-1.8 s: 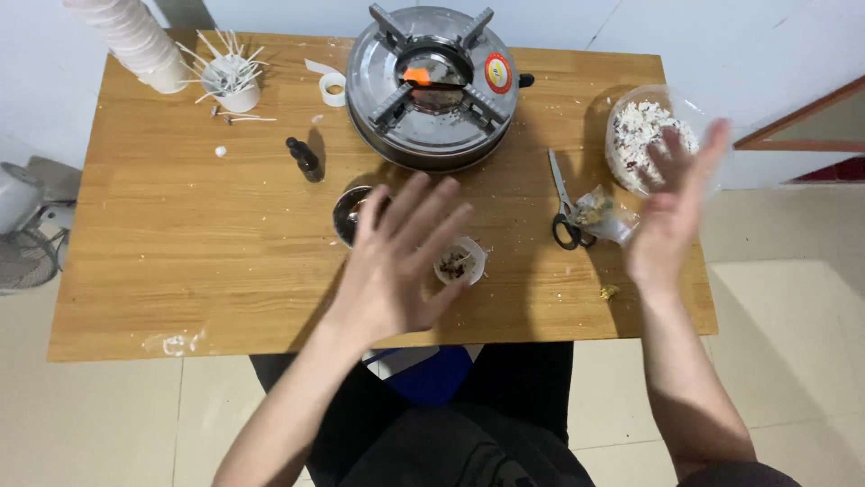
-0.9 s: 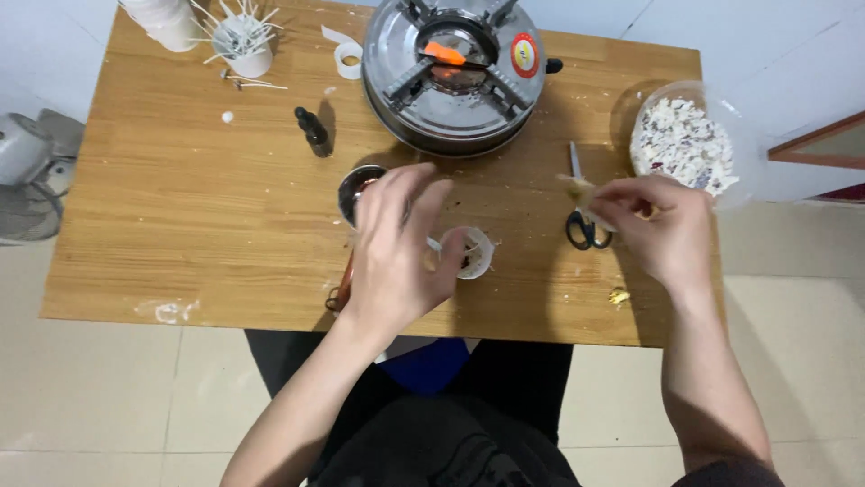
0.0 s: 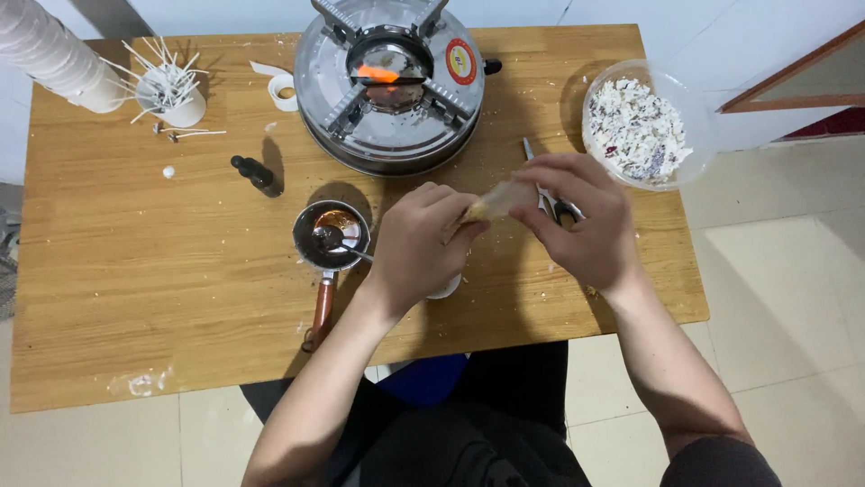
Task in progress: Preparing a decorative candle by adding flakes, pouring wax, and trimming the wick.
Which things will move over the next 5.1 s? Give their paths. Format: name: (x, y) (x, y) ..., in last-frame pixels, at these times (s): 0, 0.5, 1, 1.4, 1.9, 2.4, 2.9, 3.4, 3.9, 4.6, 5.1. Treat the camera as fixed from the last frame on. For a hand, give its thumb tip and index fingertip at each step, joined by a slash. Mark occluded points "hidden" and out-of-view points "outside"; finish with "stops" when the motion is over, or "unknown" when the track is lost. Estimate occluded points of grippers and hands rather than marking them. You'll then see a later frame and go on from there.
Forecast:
clear plastic bag of yellow dried flowers: (495, 203) (473, 204) (470, 212) (474, 208) (488, 199) (554, 206) stops
yellow dried flower piece: hidden hidden hidden hidden (573, 193) (593, 200) (538, 258) (453, 303) (412, 327) (446, 322) (456, 319)
black-handled scissors: (543, 193) (543, 193) (543, 193) (543, 193) (543, 193) (543, 193) (543, 193) (543, 193) (543, 193) (543, 193) (514, 203)
small clear plastic candle cup: (445, 285) (445, 285) (445, 285) (445, 285) (445, 285) (445, 285) (445, 285) (445, 285) (445, 285) (445, 285) (461, 272)
left hand: (483, 221)/(483, 213) (467, 213)/(467, 203) (479, 227)/(477, 217) (486, 227)/(479, 198) (480, 217)/(467, 196) (484, 223)/(453, 174) (539, 277)/(540, 241) (452, 312)/(452, 300) (413, 332)/(415, 323) (443, 326)/(441, 325) (454, 328)/(453, 321)
right hand: (511, 199)/(517, 187) (527, 187)/(497, 201) (492, 217)/(488, 210) (490, 220)/(492, 210) (567, 204)/(572, 203) (605, 209)/(601, 200) (541, 267)/(553, 264) (529, 245)/(529, 238) (478, 281)/(464, 233) (569, 229)/(578, 215) (547, 231)/(563, 215)

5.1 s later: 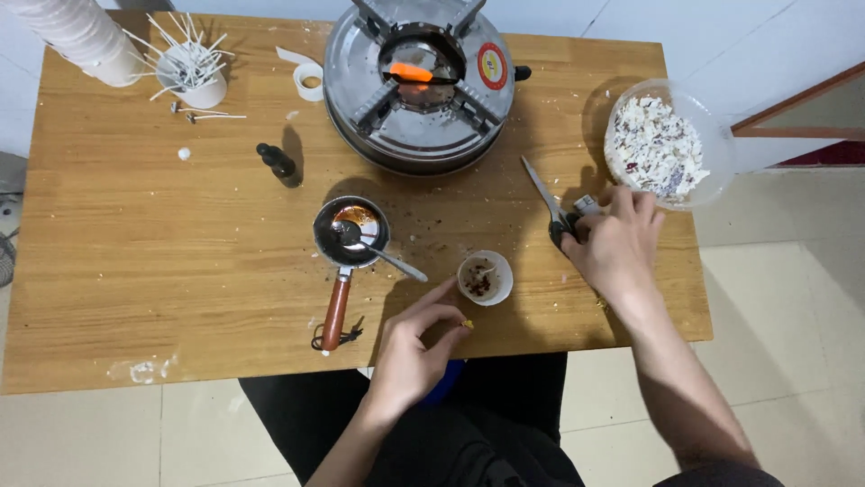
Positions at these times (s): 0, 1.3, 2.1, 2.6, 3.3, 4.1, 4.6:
yellow dried flower piece: (468, 323) (470, 323) (493, 313) (480, 278) (486, 287) (476, 282) (474, 281)
black-handled scissors: (556, 214) (577, 212) hidden (595, 299) (562, 309) (542, 313) (533, 312)
left hand: (465, 332)/(465, 325) (466, 328)/(466, 325) (490, 319)/(490, 311) (480, 287)/(477, 275) (490, 295)/(488, 290) (478, 289)/(479, 286) (476, 288)/(476, 286)
right hand: (559, 241)/(575, 226) (568, 243)/(559, 219) (659, 273)/(584, 246) (610, 363)/(516, 334) (541, 365)/(505, 357) (521, 364)/(498, 357) (508, 361)/(499, 358)

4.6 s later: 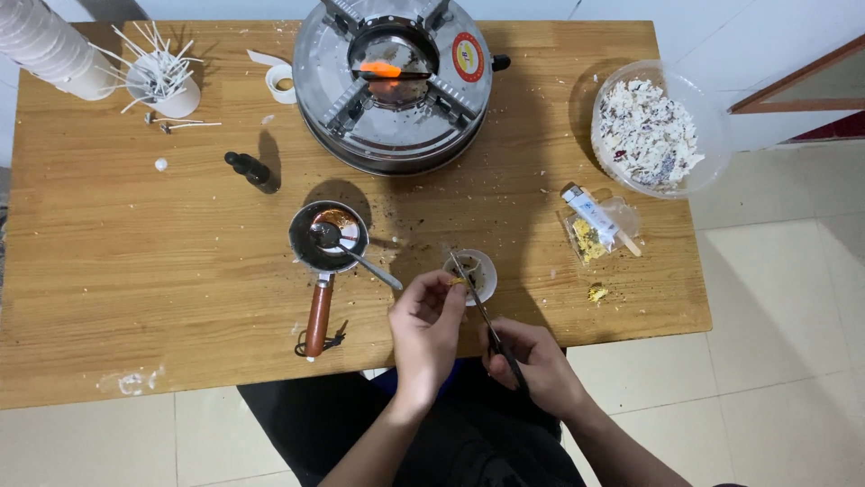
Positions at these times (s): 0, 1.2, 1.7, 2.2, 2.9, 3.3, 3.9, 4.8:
right hand: (491, 363)/(487, 357) (492, 368)/(486, 356) (490, 365)/(490, 358) (497, 370)/(486, 359) (510, 364)/(495, 356) (503, 365)/(495, 359) (496, 364)/(494, 359) (505, 365)/(493, 357)

